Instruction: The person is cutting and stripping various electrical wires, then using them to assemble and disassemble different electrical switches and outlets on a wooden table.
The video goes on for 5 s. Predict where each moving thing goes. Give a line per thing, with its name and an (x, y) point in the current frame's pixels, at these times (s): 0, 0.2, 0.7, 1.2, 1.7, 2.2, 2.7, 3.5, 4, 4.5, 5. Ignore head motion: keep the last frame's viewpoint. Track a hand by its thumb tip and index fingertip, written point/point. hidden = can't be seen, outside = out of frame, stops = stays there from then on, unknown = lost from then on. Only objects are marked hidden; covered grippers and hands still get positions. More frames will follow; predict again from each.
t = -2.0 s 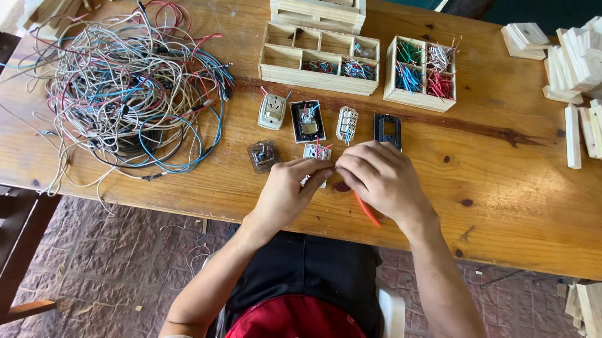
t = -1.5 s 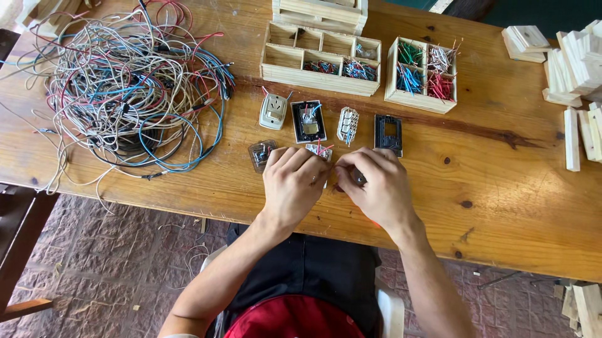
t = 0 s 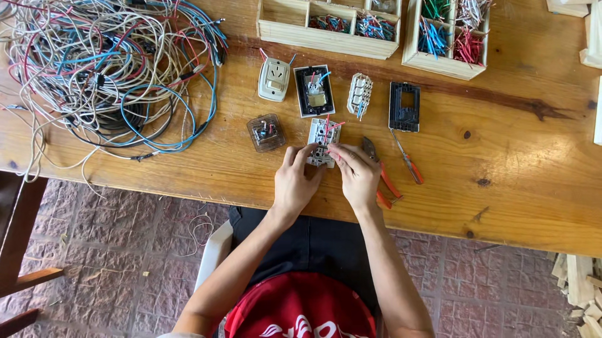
white triple switch module: (323, 143) (323, 143) (323, 143) (323, 143) (323, 143) (323, 143) (337, 145) stops
short red wire piece: hidden hidden (337, 165) (335, 164) (331, 167) (317, 162) (312, 161) stops
red-handled screwdriver: (407, 159) (407, 159) (407, 159) (407, 159) (409, 160) (411, 165) (365, 172) (356, 165) stops
left hand: (324, 167)/(316, 144) (325, 168)/(316, 145) (326, 167)/(315, 144) (332, 158)/(330, 151) (328, 157)/(328, 158) (327, 155)/(327, 154) stops
right hand: (332, 152)/(328, 145) (330, 151)/(325, 144) (329, 152)/(328, 142) (362, 170)/(368, 154) (412, 175)/(415, 166) (411, 173)/(416, 163) (370, 175)/(366, 163) (365, 167)/(361, 160) (362, 169)/(366, 151) (362, 160)/(367, 153) (362, 166)/(368, 153)

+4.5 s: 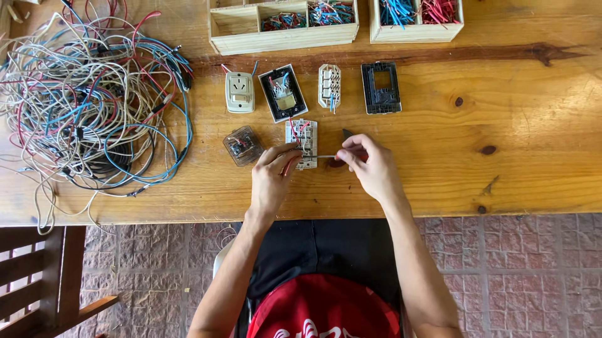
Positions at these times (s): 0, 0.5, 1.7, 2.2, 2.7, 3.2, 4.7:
white triple switch module: (302, 144) (302, 144) (301, 143) (299, 144) (299, 143) (299, 145) (289, 148)
red-handled screwdriver: (337, 157) (337, 160) (333, 161) (331, 159) (330, 157) (326, 164) (418, 151)
orange-handled cutting pliers: (356, 153) (356, 153) (356, 153) (356, 153) (356, 153) (356, 153) (374, 161)
right hand: (339, 153)/(344, 145) (342, 159)/(346, 144) (330, 162)/(335, 155) (330, 160)/(334, 158) (326, 151)/(334, 159) (325, 159)/(326, 169) (372, 180)/(381, 168)

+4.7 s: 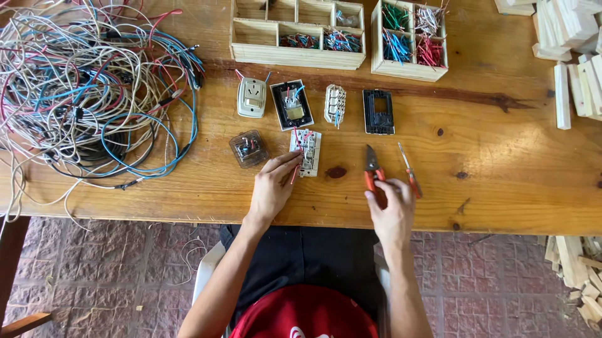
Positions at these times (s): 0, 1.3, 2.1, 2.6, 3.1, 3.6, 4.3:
white triple switch module: (305, 153) (308, 150) (317, 155) (359, 147) (388, 113) stops
orange-handled cutting pliers: (374, 175) (409, 181) stops
black switch mounting frame: (378, 112) (367, 129) (347, 187) (351, 200) (342, 189) (319, 154) (313, 154)
left hand: (299, 166)/(305, 157) (307, 165)/(302, 143) (305, 167)/(305, 160) (346, 157)/(346, 152) (376, 130)/(376, 120) (298, 172)/(305, 159) (302, 180)/(304, 164)
right hand: (368, 193)/(377, 182) (351, 146)/(358, 126) (332, 212)/(336, 188) (337, 227)/(336, 203) (321, 206)/(327, 184) (301, 182)/(309, 153) (394, 200)/(392, 188)

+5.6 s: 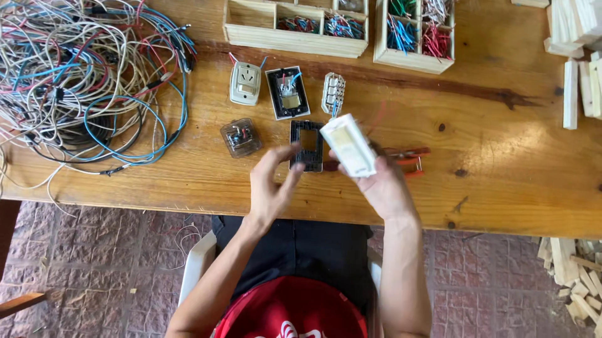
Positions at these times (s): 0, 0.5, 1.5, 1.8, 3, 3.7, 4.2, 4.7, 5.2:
white triple switch module: (349, 146) (324, 147) (323, 139) (318, 146) (321, 141) (336, 143) (386, 97) stops
short red wire piece: (378, 117) (354, 119) (352, 113) (349, 117) (352, 103) (368, 168) hidden hidden hidden
left hand: (299, 163)/(300, 145) (306, 150)/(298, 133) (299, 146)/(287, 120) (301, 144)/(291, 129) (305, 150)/(290, 139) (312, 149)/(308, 112) (301, 171)/(305, 160) (296, 164)/(300, 157) (312, 173)/(307, 146)
right hand: (375, 157)/(358, 132) (344, 156)/(348, 139) (351, 156)/(353, 134) (346, 162)/(348, 141) (359, 152)/(347, 141) (355, 163)/(361, 156) (393, 110)/(398, 108) (400, 126)/(405, 117) (394, 174)/(397, 160)

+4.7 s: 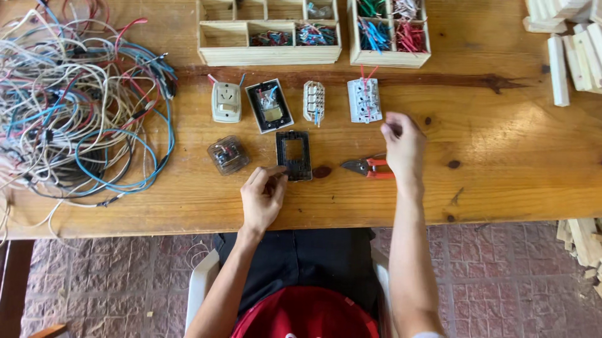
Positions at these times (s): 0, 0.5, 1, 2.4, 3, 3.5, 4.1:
red-handled screwdriver: (384, 154) (384, 154) (390, 151) (315, 189) (314, 181) (316, 184) (313, 175)
black switch mounting frame: (293, 156) (292, 157) (295, 156) (284, 164) stops
left hand: (282, 175)/(285, 168) (300, 181)/(291, 156) (301, 180)/(292, 154) (284, 188)/(276, 172) (285, 184)/(277, 169) stops
right hand: (384, 125)/(387, 116) (383, 174)/(383, 160) (403, 156)/(401, 147) (327, 188)/(322, 183) (323, 186)/(314, 181) (322, 180)/(326, 175) (322, 182)/(328, 158)

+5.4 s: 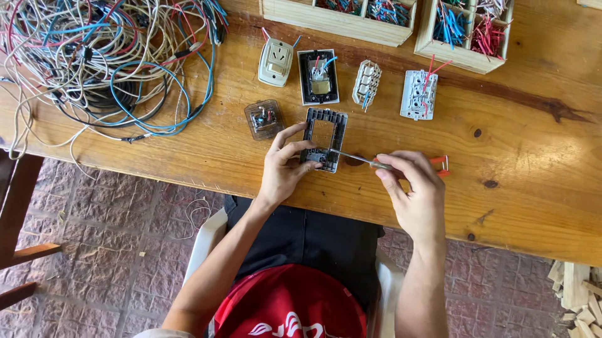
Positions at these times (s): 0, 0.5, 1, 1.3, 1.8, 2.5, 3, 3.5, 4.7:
red-handled screwdriver: (373, 163) (364, 163) (363, 165) (363, 162) (362, 167) (436, 152) (421, 139) stops
orange-handled cutting pliers: (423, 166) (423, 166) (423, 166) (423, 166) (423, 166) (423, 166) (423, 166) (423, 166) (408, 169)
black switch mounting frame: (324, 140) (325, 141) (326, 144) (326, 144) (327, 145) (329, 145) (330, 144) (330, 142) (337, 148)
left hand: (320, 163)/(316, 145) (321, 165)/(318, 149) (323, 167)/(320, 149) (323, 166)/(320, 148) (323, 166)/(321, 148) (326, 166)/(322, 146) (328, 164)/(323, 144) (325, 163)/(323, 144) (330, 171)/(325, 132)
right hand: (377, 170)/(379, 157) (368, 162)/(368, 158) (361, 166)/(368, 146) (361, 167)/(363, 151) (358, 170)/(361, 158) (437, 160)/(435, 144) (426, 148)/(419, 135) (336, 167)/(346, 141) (399, 184)/(410, 155)

